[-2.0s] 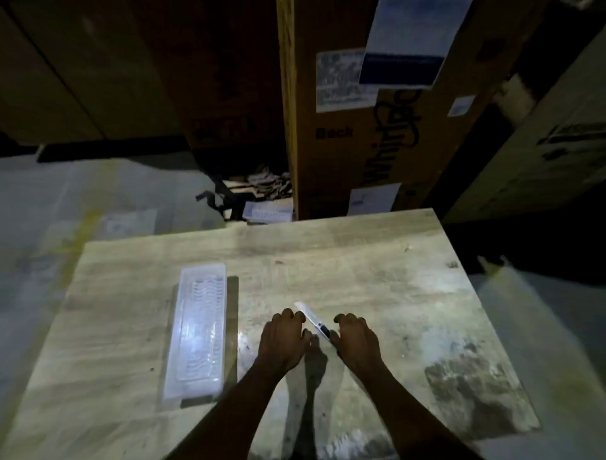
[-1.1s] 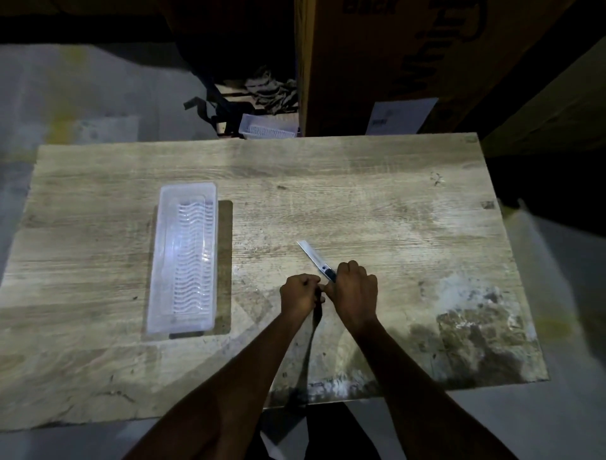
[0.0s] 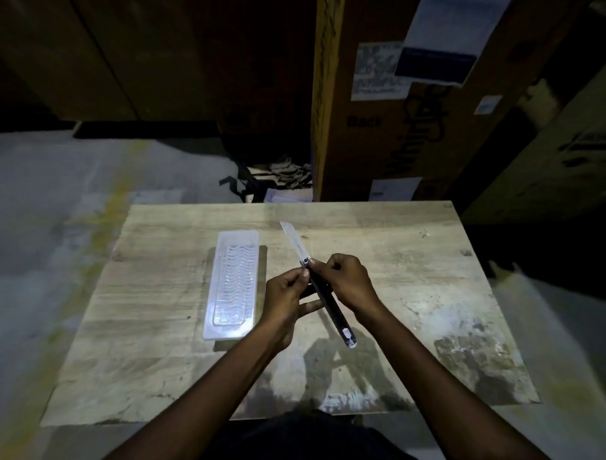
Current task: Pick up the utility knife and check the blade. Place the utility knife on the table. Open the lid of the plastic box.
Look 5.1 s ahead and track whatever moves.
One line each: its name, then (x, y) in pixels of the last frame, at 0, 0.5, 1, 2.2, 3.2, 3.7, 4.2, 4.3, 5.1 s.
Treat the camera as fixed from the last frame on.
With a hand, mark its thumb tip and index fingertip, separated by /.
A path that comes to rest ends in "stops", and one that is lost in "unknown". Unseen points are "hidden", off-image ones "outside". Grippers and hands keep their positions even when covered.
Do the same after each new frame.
black and silver utility knife: (320, 286) (301, 270) (299, 262) (302, 242) (352, 305) (352, 307) (345, 293) (346, 294) (352, 305)
left hand: (310, 270)/(323, 275) (278, 247)/(292, 244) (277, 237)/(291, 233) (291, 229)/(295, 226) (275, 312)/(263, 287) (266, 322)/(263, 299) (260, 314)/(259, 298) (246, 310)/(249, 295) (195, 315)/(207, 322)
right hand: (308, 260)/(328, 281) (298, 262)/(306, 275) (305, 272)/(304, 286) (313, 260)/(308, 256) (357, 311)/(354, 308) (360, 316)/(362, 315) (334, 289)/(338, 280) (307, 280)/(313, 268) (212, 335)/(218, 314)

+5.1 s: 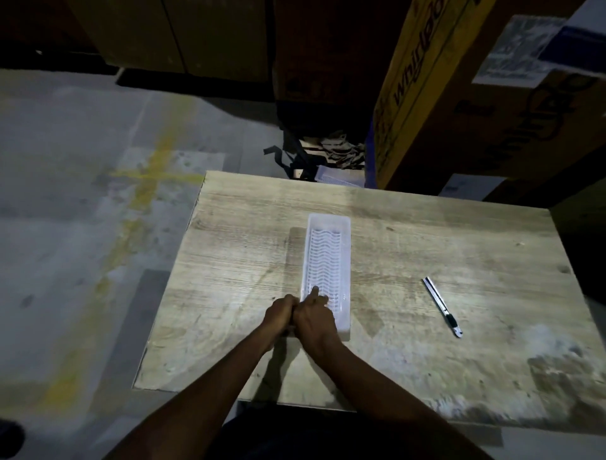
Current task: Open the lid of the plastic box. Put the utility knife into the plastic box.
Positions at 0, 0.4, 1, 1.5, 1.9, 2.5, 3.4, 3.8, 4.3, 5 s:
black and silver utility knife: (443, 307) (443, 307) (443, 307) (443, 307) (443, 307) (439, 297) (393, 267) (333, 262) (324, 278) (321, 284)
left hand: (294, 300)/(305, 308) (299, 307)/(302, 315) (293, 310)/(292, 314) (302, 322)/(303, 324) (310, 323)/(313, 320) (308, 321)/(307, 315) (315, 326)/(313, 323) (310, 313)/(307, 315) stops
right hand: (306, 320)/(308, 298) (298, 319)/(312, 305) (355, 310)/(356, 288) (401, 325)/(400, 320) (401, 319)/(405, 317) (430, 300)/(440, 296) (387, 269)/(393, 266) (328, 262)/(334, 263) (321, 280)/(330, 280) (319, 294)/(328, 290)

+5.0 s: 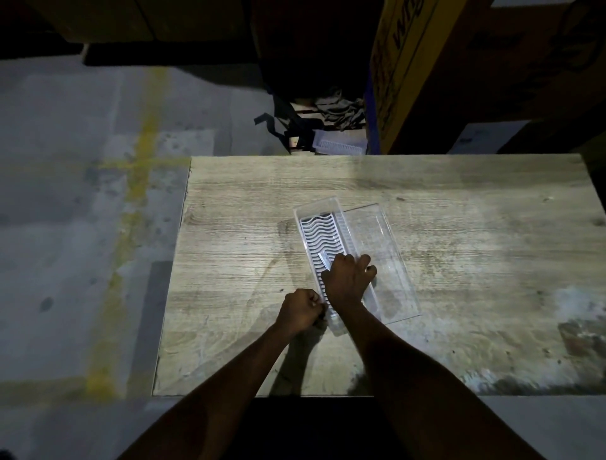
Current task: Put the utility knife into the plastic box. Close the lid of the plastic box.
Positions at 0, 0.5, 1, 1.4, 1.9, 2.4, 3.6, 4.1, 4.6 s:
black and silver utility knife: (330, 269) (335, 281) stops
left hand: (323, 307)/(321, 310) (326, 306)/(322, 310) (325, 312)/(323, 305) (325, 321)/(321, 300) (325, 319)/(315, 292) (328, 319)/(318, 294) (333, 332)/(326, 309) (328, 332)/(324, 308) (329, 328)/(321, 297)
right hand: (329, 280)/(338, 276) (392, 256)/(391, 254) (419, 304)/(429, 303) (423, 304)/(429, 303) (401, 244)/(399, 236) (326, 297)/(325, 281) (378, 309)/(381, 302) (382, 308)/(376, 296) (383, 308)/(374, 294)

